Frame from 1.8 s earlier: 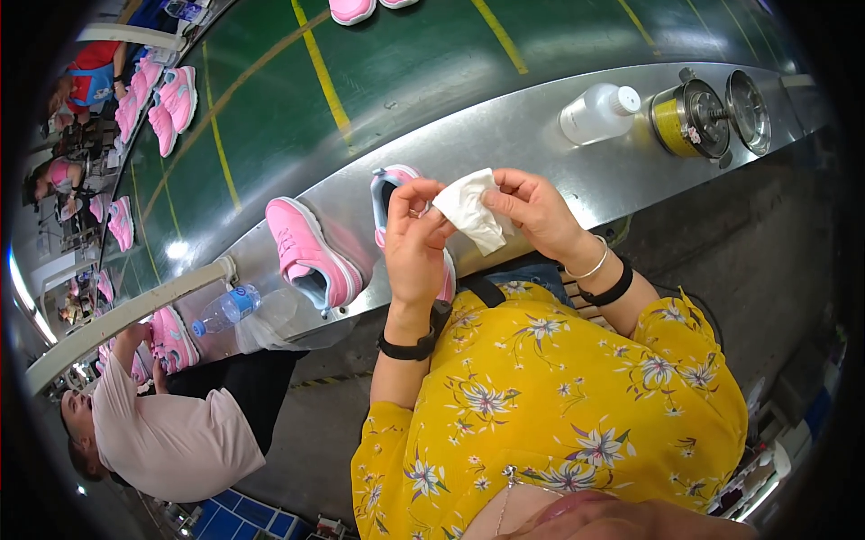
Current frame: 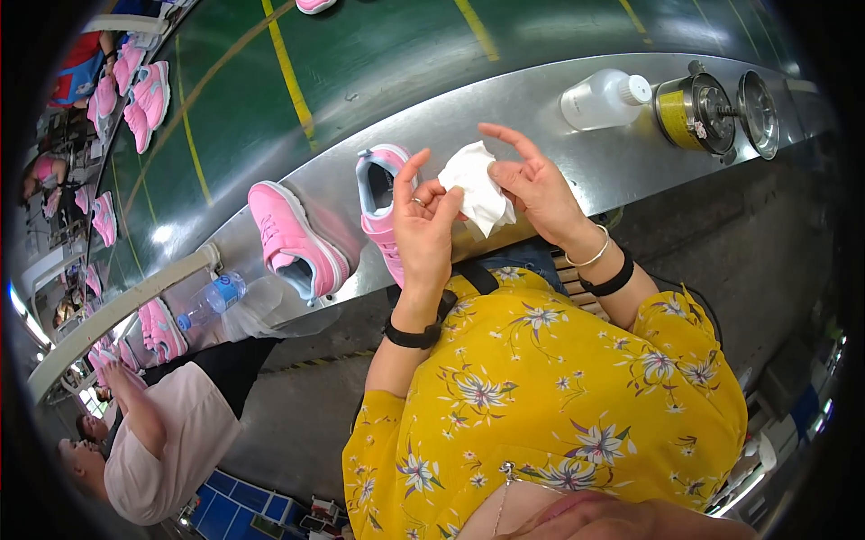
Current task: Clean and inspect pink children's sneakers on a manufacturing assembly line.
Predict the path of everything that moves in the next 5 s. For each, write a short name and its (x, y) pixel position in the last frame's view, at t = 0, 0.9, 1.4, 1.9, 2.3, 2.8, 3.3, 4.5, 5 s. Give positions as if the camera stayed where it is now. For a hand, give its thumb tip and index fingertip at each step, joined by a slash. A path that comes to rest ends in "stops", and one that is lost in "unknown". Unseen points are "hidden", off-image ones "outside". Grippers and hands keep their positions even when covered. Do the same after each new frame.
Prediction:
white wiping cloth: (476, 186) (478, 174) (484, 181) (495, 174) (502, 172) (532, 169) (645, 88) hidden hidden
pink sneaker, right foot: (385, 209) (385, 209) (385, 209) (385, 209) (385, 209) (408, 208) (401, 213) (392, 222) (395, 211)
white plastic bottle: (603, 100) (603, 100) (603, 100) (603, 100) (603, 100) (603, 100) (611, 99) (609, 98) (602, 67)
left hand: (457, 192)/(431, 159) (472, 200)/(464, 170) (474, 193)/(465, 185) (489, 202)/(486, 181) (486, 201)/(491, 175) (419, 194)/(396, 176) (386, 192)/(370, 192) (374, 201)/(359, 198) (365, 184)/(357, 187)
right hand: (490, 172)/(474, 149) (488, 185)/(475, 171) (490, 183)/(484, 167) (489, 171)/(481, 162) (507, 173)/(483, 165) (540, 164)/(524, 145) (652, 92)/(651, 74) (634, 91)/(653, 77) (616, 83)/(606, 78)

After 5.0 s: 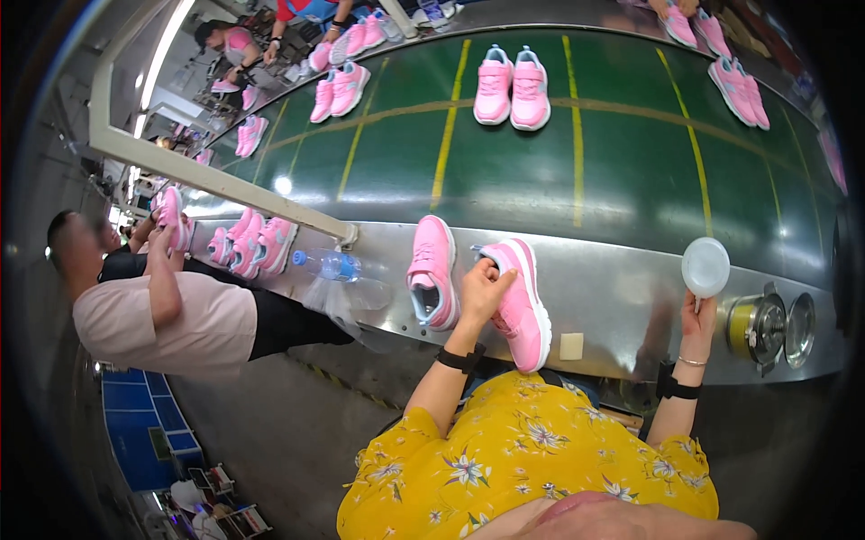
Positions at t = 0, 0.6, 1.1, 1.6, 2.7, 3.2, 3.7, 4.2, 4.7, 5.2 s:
white wiping cloth: hidden hidden (624, 334) hidden hidden hidden hidden (575, 274) (514, 249) hidden
pink sneaker, right foot: (520, 301) (483, 297) (483, 297) (483, 297) (493, 308) (508, 303) (523, 307) (520, 305) (520, 307) (521, 312)
white plastic bottle: (705, 269) (607, 287) (602, 307) (605, 319) (688, 280) (719, 288) (716, 295) stops
left hand: (511, 270)/(502, 268) (606, 316)/(599, 245) (607, 330)/(604, 277) (608, 338)/(608, 282) (505, 287)/(474, 259) (512, 283)/(488, 257) (519, 280)/(504, 271) (509, 277)/(501, 271) (510, 283)/(502, 277) (512, 289)/(502, 279)
right hand: (711, 285)/(706, 279) (637, 274)/(623, 267) (606, 265)/(596, 255) (618, 308)/(614, 289) (729, 261)/(738, 252) (741, 283)/(749, 271) unknown

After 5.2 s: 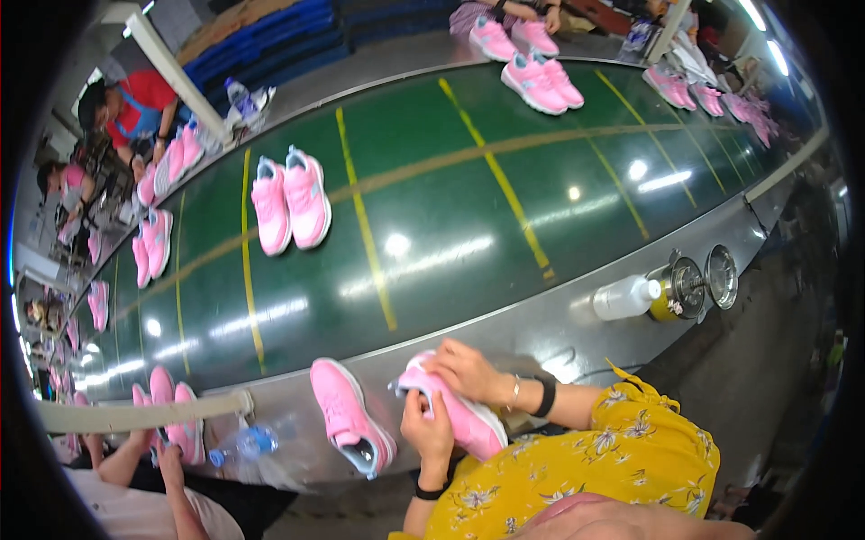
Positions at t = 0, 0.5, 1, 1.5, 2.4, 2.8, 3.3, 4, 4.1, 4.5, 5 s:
white wiping cloth: hidden hidden hidden hidden hidden (423, 357) (429, 355) (463, 376) (447, 363) (444, 343) (440, 312)
pink sneaker, right foot: (459, 412) (460, 408) (465, 405) (467, 407) (465, 400) (471, 403) (473, 403) (468, 398) stops
left hand: (438, 395)/(423, 388) (435, 392)/(422, 386) (436, 387)/(424, 387) (438, 391)/(427, 389) (448, 386)/(437, 387) (452, 384)/(439, 383) (452, 383)/(438, 383) (450, 384)/(438, 385) (450, 384)/(438, 384) (458, 380)/(445, 382) (472, 401)/(460, 402)
right hand: (432, 369)/(427, 366) (435, 368)/(429, 365) (449, 372)/(441, 369) (453, 381)/(449, 377) (462, 375)/(457, 370) (432, 350)/(426, 349) (445, 356)/(437, 351) (470, 379)/(464, 373) (459, 370)/(453, 365) (416, 358)/(414, 356) (436, 304)/(419, 312)

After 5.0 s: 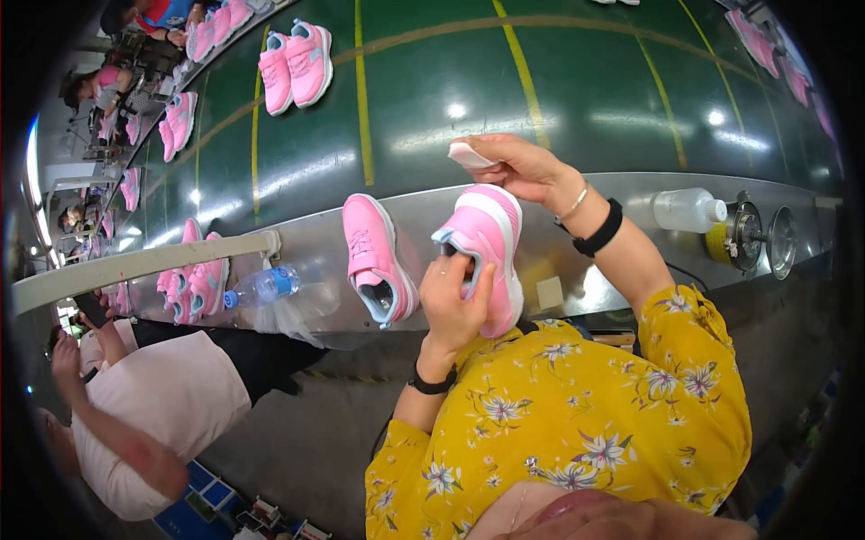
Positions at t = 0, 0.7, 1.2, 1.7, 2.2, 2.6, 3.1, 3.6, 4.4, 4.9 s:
white wiping cloth: (470, 157) (548, 196) (532, 260) (461, 238) (439, 234) (525, 213) (536, 209) (535, 209) (573, 233) (568, 247)
pink sneaker, right foot: (488, 256) (466, 243) (468, 263) (461, 268) (465, 267) (461, 234) (451, 244) (424, 216) (380, 97) (380, 97)
pink sneaker, left foot: (377, 259) (377, 259) (377, 259) (377, 259) (377, 259) (377, 259) (377, 259) (362, 203) (339, 80) (339, 80)
pair of pink sneakers: (295, 67) (295, 67) (295, 67) (295, 67) (295, 67) (295, 67) (295, 67) (295, 67) (295, 67) (265, 60)
left hand: (488, 266)/(474, 263) (486, 294)/(496, 278) (500, 312)/(512, 294) (504, 311)/(512, 297) (506, 310)/(517, 293) (479, 292)/(485, 283) (436, 293)/(382, 268) (399, 242)/(385, 214) (309, 75)/(288, 63) (276, 86)/(255, 77)
right hand: (466, 145)/(447, 153) (557, 181)/(531, 182) (538, 263)/(534, 255) (471, 246)/(466, 240) (450, 239)/(447, 234) (532, 215)/(526, 213) (543, 209)/(540, 205) (541, 209)/(538, 207) (571, 222)/(569, 219) (565, 240)/(563, 237)

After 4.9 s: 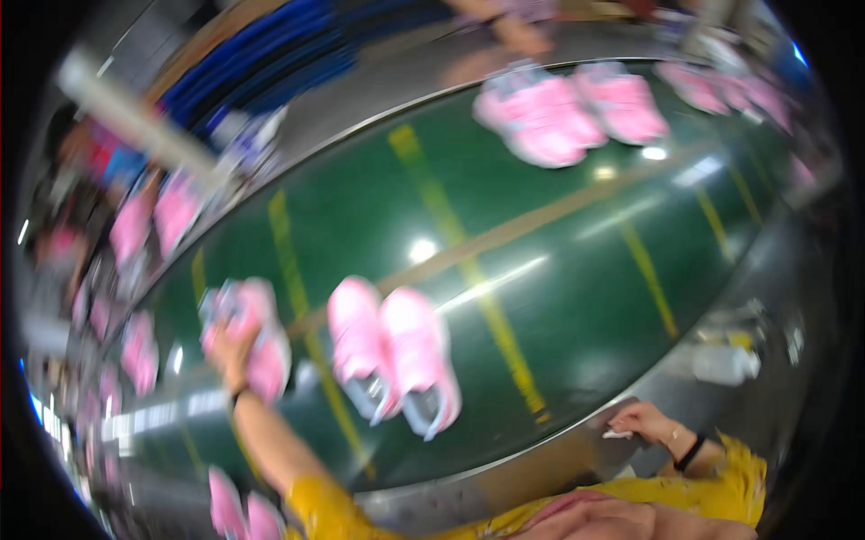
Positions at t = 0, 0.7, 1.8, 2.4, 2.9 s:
white wiping cloth: (618, 433) (589, 416) (634, 455) (641, 447) (655, 422)
pair of pink sneakers: (246, 335) (234, 327) (545, 454) (551, 453) (578, 461)
left hand: (256, 325)/(226, 311) (259, 364)/(216, 340) (531, 515)/(545, 495) (531, 520)/(543, 500) (547, 518)/(535, 512)
right hand: (615, 429)/(611, 425) (588, 416)/(580, 410) (641, 448)/(631, 445) (647, 447)/(639, 443) (652, 431)/(652, 419)

